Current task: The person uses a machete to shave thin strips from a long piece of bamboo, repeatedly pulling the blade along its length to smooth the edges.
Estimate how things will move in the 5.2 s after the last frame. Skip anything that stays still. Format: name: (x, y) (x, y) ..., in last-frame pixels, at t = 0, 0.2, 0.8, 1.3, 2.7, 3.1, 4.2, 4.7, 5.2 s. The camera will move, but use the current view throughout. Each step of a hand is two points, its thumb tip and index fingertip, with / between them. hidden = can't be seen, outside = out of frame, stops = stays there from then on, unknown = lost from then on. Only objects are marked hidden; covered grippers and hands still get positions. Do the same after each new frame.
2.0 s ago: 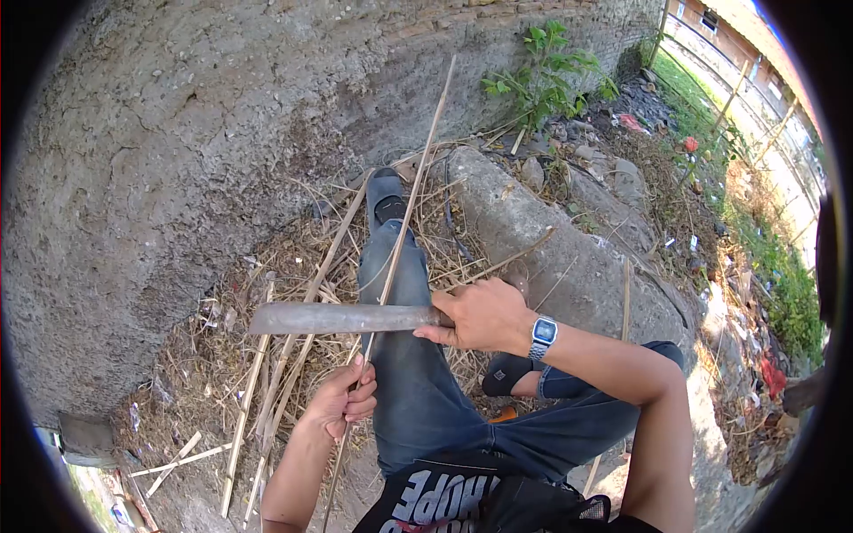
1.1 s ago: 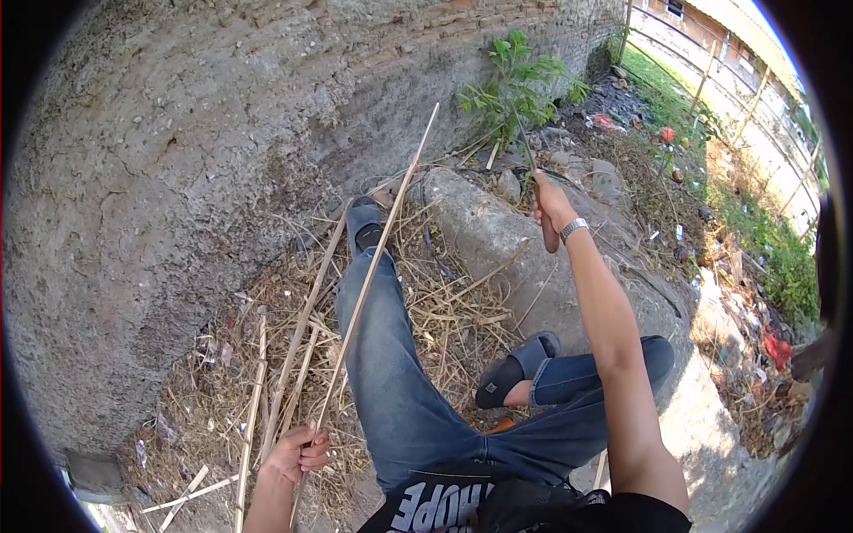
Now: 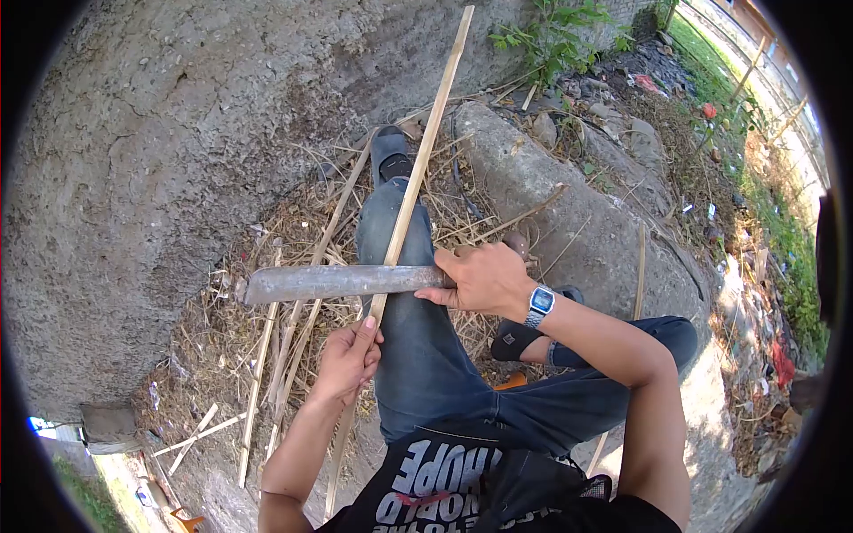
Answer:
machete with wooden handle: (380, 278) (373, 278) (425, 139) (513, 81) (376, 264) (397, 187) (559, 88) (526, 133) (412, 167)
long bamboo strip: (393, 253) (389, 251) (397, 257) (390, 265) (393, 250) (388, 257) (378, 262) (365, 241) (384, 265)
left hand: (367, 316)/(378, 341) (367, 313)/(377, 340) (357, 348)/(365, 371) (334, 374)/(343, 390) (360, 311)/(354, 323) (350, 326)/(347, 337) (314, 356)/(308, 364) (337, 329)/(329, 337) (358, 325)/(349, 308)
right hand: (420, 297)/(454, 268) (413, 300)/(449, 276) (449, 192)/(484, 192) (519, 113)/(543, 139) (419, 265)/(453, 250) (443, 242)/(466, 222) (567, 130)/(575, 132) (529, 189)/(537, 187) (466, 223)/(469, 210)

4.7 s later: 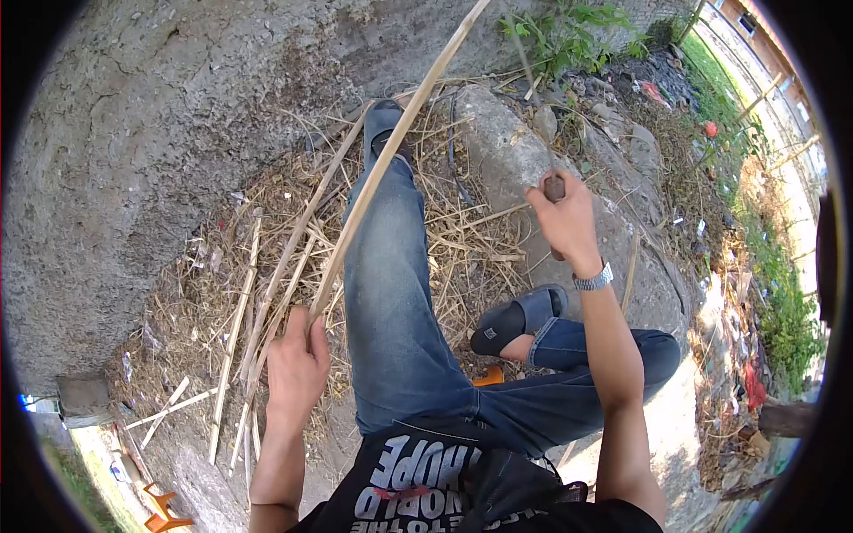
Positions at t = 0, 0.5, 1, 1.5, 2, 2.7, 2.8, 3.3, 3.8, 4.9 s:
machete with wooden handle: (540, 127) (414, 148) (365, 236) (474, 103) (542, 95) (588, 187) (564, 182) (529, 210) hidden (532, 109)
long bamboo strip: (353, 224) (373, 254) (370, 252) (383, 256) (380, 260) (59, 199) hidden hidden hidden (443, 239)
left hand: (316, 319)/(308, 328) (340, 319)/(331, 299) (340, 314)/(332, 297) (335, 336)/(328, 315) (298, 360)/(293, 340) (101, 257)/(85, 246) unknown
right hand: (535, 186)/(544, 185) (467, 215)/(471, 202) (447, 243)/(447, 223) (513, 171)/(514, 160) (569, 162)/(569, 159) (566, 193)/(570, 202) (548, 218)/(553, 220) (510, 229)/(519, 231) unknown

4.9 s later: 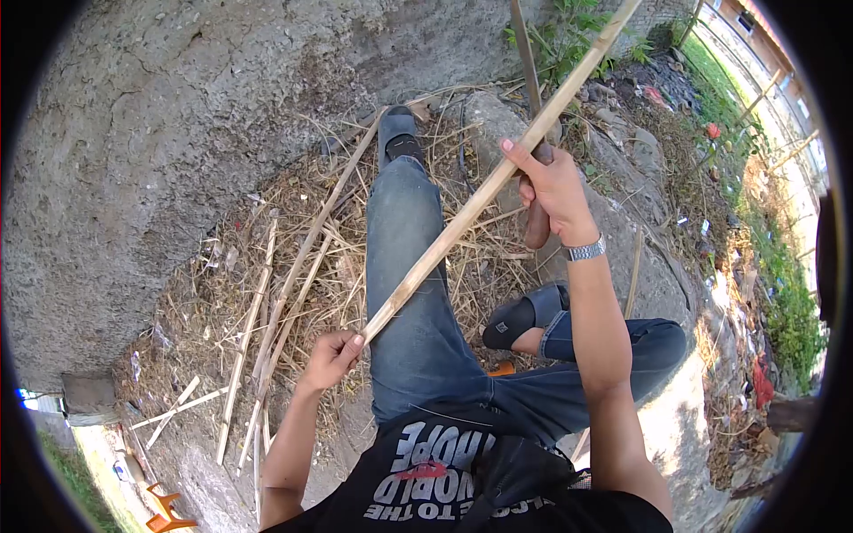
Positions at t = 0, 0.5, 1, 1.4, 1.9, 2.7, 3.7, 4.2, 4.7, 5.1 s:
machete with wooden handle: (536, 107) (483, 172) (410, 190) (412, 201) (446, 131) (415, 137) (537, 64) (412, 220) (495, 115) (614, 73)
long bamboo strip: (460, 224) (384, 231) (410, 248) (417, 256) (405, 250) (393, 238) (417, 206) (419, 197) (415, 199) (417, 183)
left hand: (356, 332)/(352, 350) (358, 287)/(369, 315) (380, 287)/(395, 318) (386, 296)/(398, 327) (364, 307)/(376, 335) (346, 314)/(356, 339) (301, 353)/(298, 376) (291, 342)/(283, 356) (262, 336)/(255, 345) (240, 332)/(231, 347)
right hand: (508, 142)/(521, 169) (495, 234)/(502, 246) (455, 229)/(482, 220) (456, 229)/(483, 226) (461, 189)/(485, 200) (444, 184)/(475, 187) (548, 87)/(563, 119) (455, 234)/(484, 218) (528, 146)/(548, 156) (612, 113)/(618, 139)

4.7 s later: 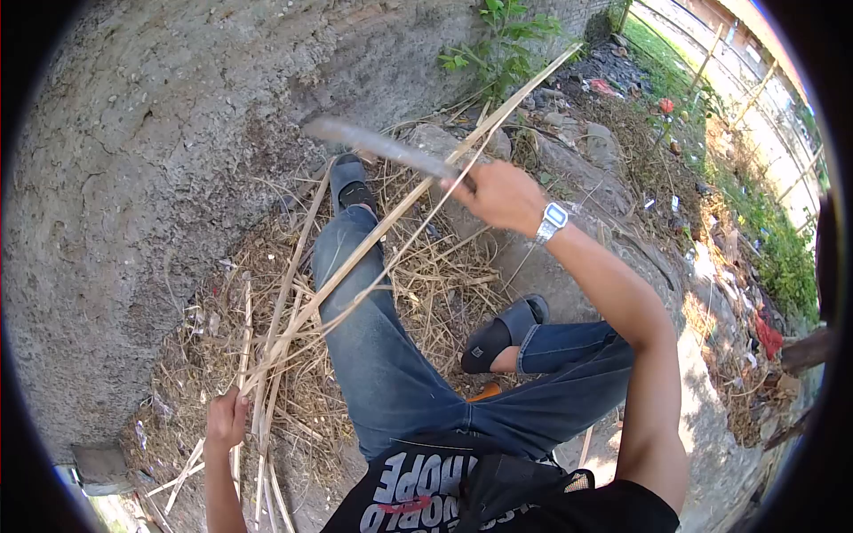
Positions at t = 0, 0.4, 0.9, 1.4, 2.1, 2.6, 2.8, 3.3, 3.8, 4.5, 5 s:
machete with wooden handle: (413, 157) (534, 81) (436, 153) (595, 151) (488, 157) (317, 355) (323, 293) (328, 268) (326, 275) (343, 229) (365, 210)
long bamboo strip: (363, 248) (364, 231) (361, 237) (312, 221) (293, 275) (333, 292) (331, 281) (334, 293) (334, 299) (341, 283) (349, 274)
left hand: (244, 394)/(240, 403) (225, 393)/(221, 407) (214, 379)/(206, 395) (189, 393)/(185, 407) (279, 359)/(288, 374) (312, 372)/(318, 388) (315, 364)/(321, 380) (315, 371)/(320, 391) (314, 380)/(319, 397) (307, 399)/(311, 420) (291, 403)/(292, 425)
right hand: (448, 181)/(474, 183) (537, 123)/(551, 146) (480, 185)/(500, 190) (597, 157)/(590, 188) (501, 190)/(499, 212) (359, 365)/(387, 335) (362, 316)/(394, 292) (366, 286)/(397, 265) (364, 300)/(394, 279) (379, 264)/(411, 248) (405, 235)/(438, 228)

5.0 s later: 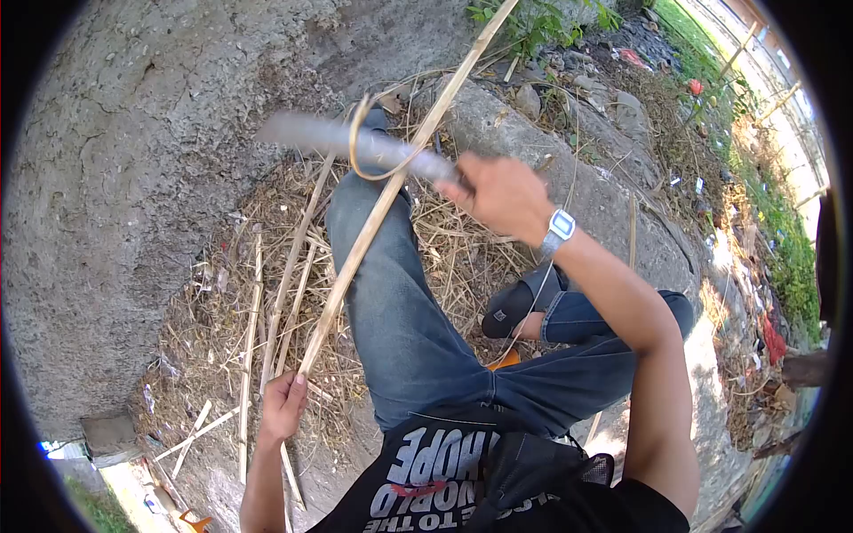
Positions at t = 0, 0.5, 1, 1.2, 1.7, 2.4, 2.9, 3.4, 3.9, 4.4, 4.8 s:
machete with wooden handle: (397, 155) (423, 112) (397, 131) (377, 175) (445, 106) (425, 134) (453, 127) (549, 65) (522, 91) (508, 85) (655, 109)
long bamboo strip: (372, 227) (383, 208) (396, 222) (401, 229) (400, 229) (402, 228) (408, 238) (397, 248) (394, 231) (390, 224) (380, 217)
left hand: (304, 371)/(304, 395) (304, 333)/(302, 340) (311, 321)/(314, 326) (338, 298)/(337, 315) (337, 324)/(338, 350) (311, 349)/(313, 374) (283, 370)/(283, 395) (274, 381)/(273, 404) (277, 379)/(274, 403) (264, 370)/(264, 394) (270, 377)/(272, 397)
right hand: (444, 184)/(478, 180) (453, 155)/(472, 176) (430, 182)/(448, 203) (419, 224)/(445, 225) (470, 152)/(497, 169) (472, 168)/(494, 176) (489, 172)/(509, 186) (549, 103)/(558, 124) (545, 138)/(564, 146) (536, 127)/(550, 145) (650, 100)/(631, 112)

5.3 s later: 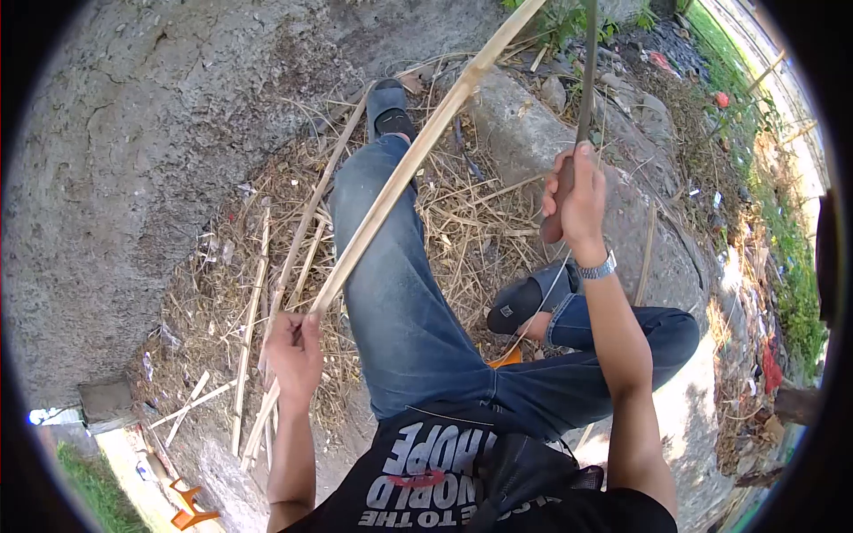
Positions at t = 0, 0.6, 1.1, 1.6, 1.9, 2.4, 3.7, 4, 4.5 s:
machete with wooden handle: (585, 113) (398, 197) (361, 266) (410, 171) (358, 220) (439, 108) (362, 252) (408, 133) (400, 138)
long bamboo strip: (380, 207) (388, 246) (404, 246) (392, 235) (388, 211) (384, 229) (385, 230) (380, 241) (375, 241)
left hand: (309, 314)/(307, 324) (325, 392)/(302, 357) (337, 347)/(325, 361) (334, 335)/(323, 326) (334, 318)/(323, 306) (334, 327)/(325, 315) (353, 311)/(347, 321) (353, 323)/(349, 333) (339, 329)/(336, 336)
right hand: (582, 140)/(557, 168) (434, 252)/(456, 262) (402, 305)/(435, 288) (444, 222)/(471, 228) (393, 258)/(433, 244) (450, 170)/(482, 185) (406, 278)/(445, 250) (435, 182)/(476, 181) (436, 179)/(476, 186)

